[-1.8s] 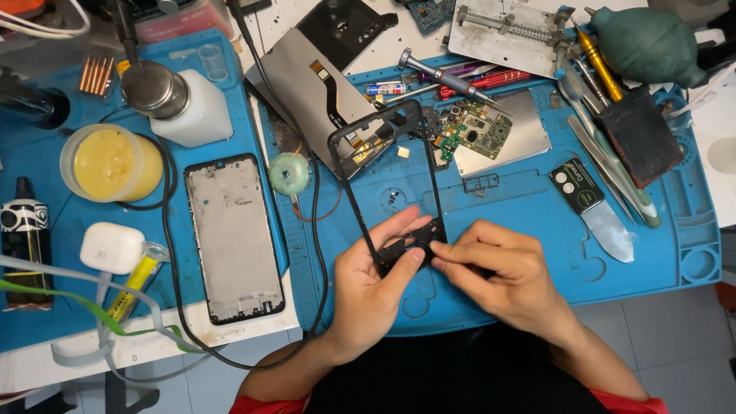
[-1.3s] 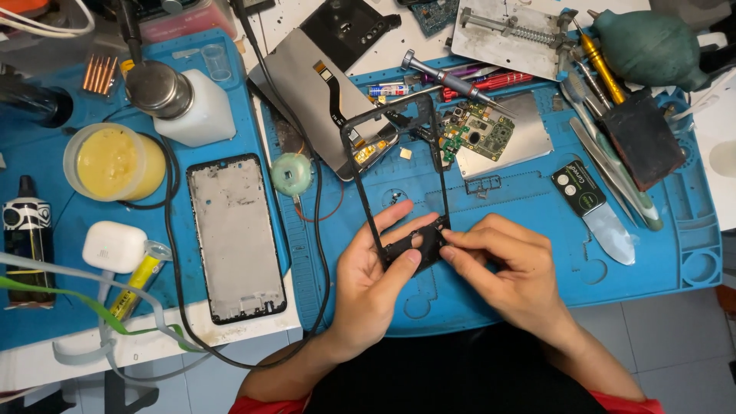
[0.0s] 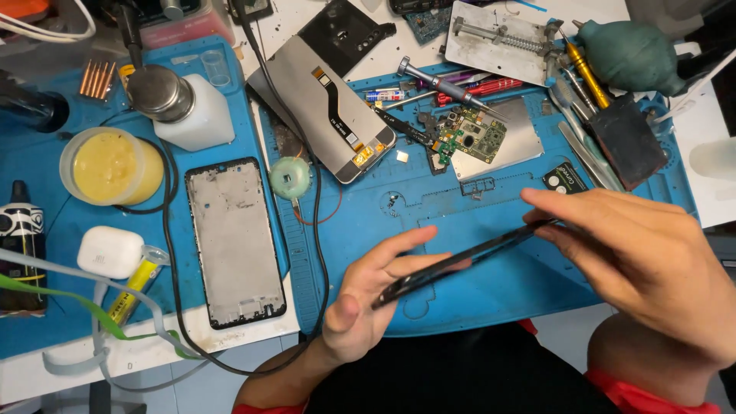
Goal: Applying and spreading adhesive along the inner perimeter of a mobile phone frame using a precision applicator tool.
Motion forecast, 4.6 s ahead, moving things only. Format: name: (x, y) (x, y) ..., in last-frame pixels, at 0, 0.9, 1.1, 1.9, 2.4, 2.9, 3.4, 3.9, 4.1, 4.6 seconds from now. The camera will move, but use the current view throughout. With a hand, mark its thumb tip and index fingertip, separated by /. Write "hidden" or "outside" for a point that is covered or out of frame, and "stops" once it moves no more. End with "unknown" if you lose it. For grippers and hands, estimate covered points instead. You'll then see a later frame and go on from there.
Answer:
black plastic phone frame: (462, 259) (468, 249) (454, 255) (443, 250) stops
cream-handled precision blade tool: (498, 224) (544, 194) (516, 192) (508, 297) (510, 299) (520, 303) (523, 307) (522, 309) (529, 310) (524, 307)
left hand: (349, 301)/(433, 233) (411, 310)/(450, 239) (429, 277)/(450, 242) (426, 268)/(433, 229) (425, 265)/(429, 226) (429, 267)/(431, 227) (429, 266)/(429, 225) stops
right hand: (549, 240)/(527, 194) (526, 192)/(515, 171) (503, 194)/(490, 166) (452, 253)/(446, 229) (449, 254)/(444, 230) (453, 249)/(446, 231) (448, 250)/(441, 233) (447, 246)/(442, 232) (445, 253)/(435, 240) (449, 245)/(440, 231)

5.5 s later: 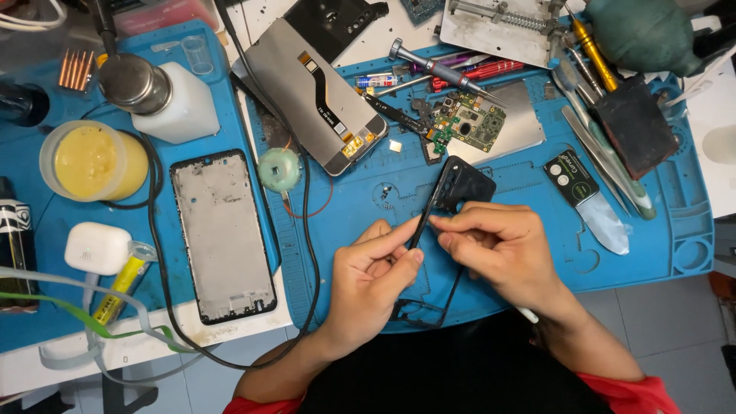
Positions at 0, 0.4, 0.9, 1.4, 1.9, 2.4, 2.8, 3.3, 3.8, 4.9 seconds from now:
black plastic phone frame: (442, 243) (442, 242) (442, 241) (441, 241) (441, 240) (441, 242) (440, 242) (441, 244) (441, 241) (445, 223)
cream-handled precision blade tool: (517, 305) (520, 304) (516, 303) (514, 307) (518, 316) (512, 315) (510, 317) (511, 313) (502, 307) (508, 281)
right hand: (438, 237)/(430, 224) (440, 242)/(431, 228) (446, 238)/(440, 223) (441, 245)/(435, 230) (430, 254)/(421, 243) (435, 247)/(429, 235) (433, 244)/(429, 235) (438, 248)/(431, 235) (440, 252)/(433, 233) (450, 263)/(450, 245)

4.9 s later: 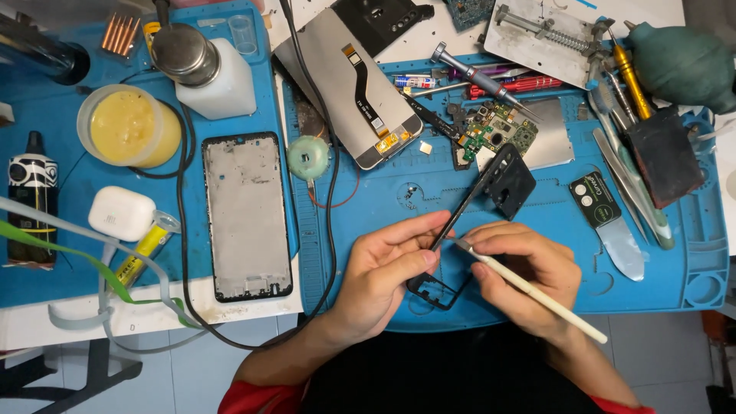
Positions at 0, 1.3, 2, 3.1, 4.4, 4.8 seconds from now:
black plastic phone frame: (471, 227) (491, 208) (503, 199) (504, 205) (507, 208) (508, 209)
left hand: (435, 257)/(445, 213) (440, 271)/(446, 214) (450, 269)/(447, 223) stops
right hand: (473, 267)/(475, 249) (471, 278)/(473, 271) (477, 266)/(487, 272) (481, 267)/(487, 269) (483, 268)/(487, 265) (484, 271)/(489, 273)

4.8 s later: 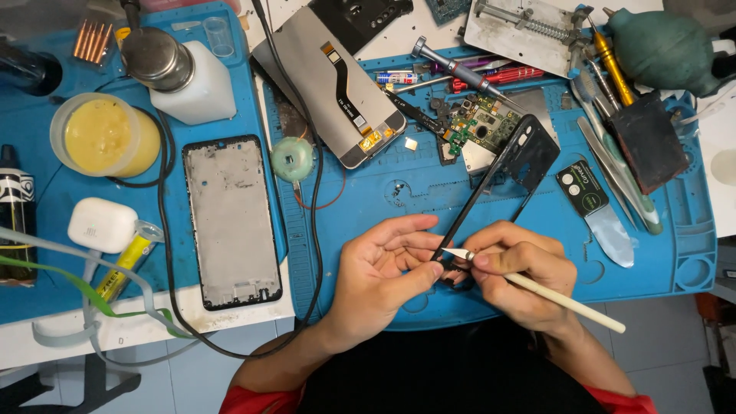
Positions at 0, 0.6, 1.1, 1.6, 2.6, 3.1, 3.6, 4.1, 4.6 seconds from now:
black plastic phone frame: (495, 202) (489, 200) (492, 202) (493, 199) (477, 190) stops
cream-handled precision blade tool: (535, 287) (534, 284) (535, 281) (550, 278) (547, 271) stops
right hand: (474, 266)/(479, 268) (474, 261)/(483, 265) (473, 262)/(478, 262) (485, 259)/(491, 253) (477, 257)/(477, 250) (480, 256)/(482, 249) (475, 264)/(474, 256) stops

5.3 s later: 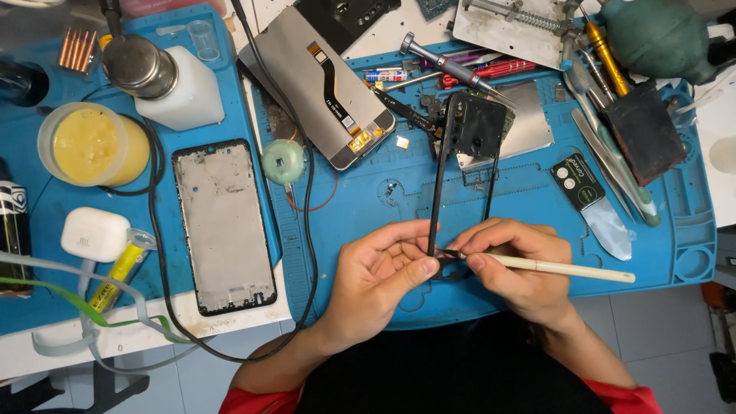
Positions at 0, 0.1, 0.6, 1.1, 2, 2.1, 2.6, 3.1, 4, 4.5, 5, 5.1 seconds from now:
black plastic phone frame: (467, 186) (467, 187) (465, 186) (472, 194) (462, 207) stops
cream-handled precision blade tool: (539, 266) (539, 264) (540, 265) (541, 263) (541, 269) (542, 268) (542, 266) (540, 263) (539, 251) stops
left hand: (434, 267)/(434, 224) (434, 267)/(433, 222) (441, 271)/(437, 227) (444, 276)/(439, 233) (446, 278)/(447, 218) (445, 277)/(448, 218) (447, 277)/(449, 218) (442, 274)/(444, 215) stops
right hand: (466, 256)/(466, 251) (466, 254)/(468, 247) (469, 255)/(470, 246) (477, 246)/(474, 234) (467, 255)/(469, 245) (467, 255)/(468, 244) (466, 256)/(470, 244) (461, 250)/(463, 243) (469, 250)/(469, 239) (470, 250)/(471, 240) (463, 248)/(464, 241) (464, 248)/(464, 239)

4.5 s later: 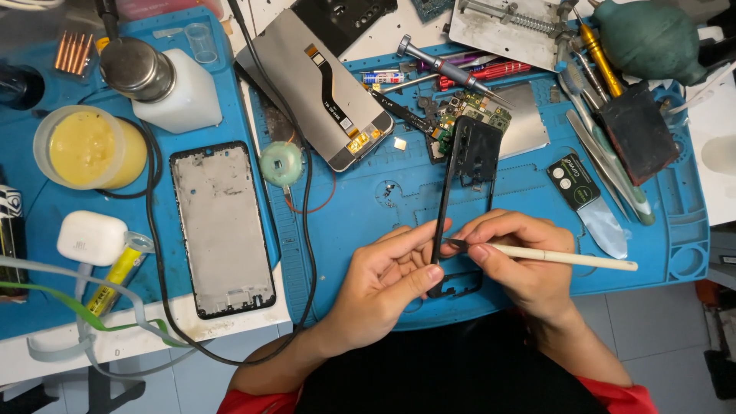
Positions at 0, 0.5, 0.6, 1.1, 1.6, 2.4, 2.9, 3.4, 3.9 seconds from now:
cream-handled precision blade tool: (541, 254) (537, 255) (537, 254) (537, 260) stops
right hand: (469, 249)/(469, 239) (462, 247)/(463, 240) (462, 247)/(463, 238) (465, 252)/(466, 240) (451, 253)/(464, 245) (453, 253)/(470, 249) (448, 251)/(468, 254) (447, 257)/(464, 260) (453, 254)/(468, 251)

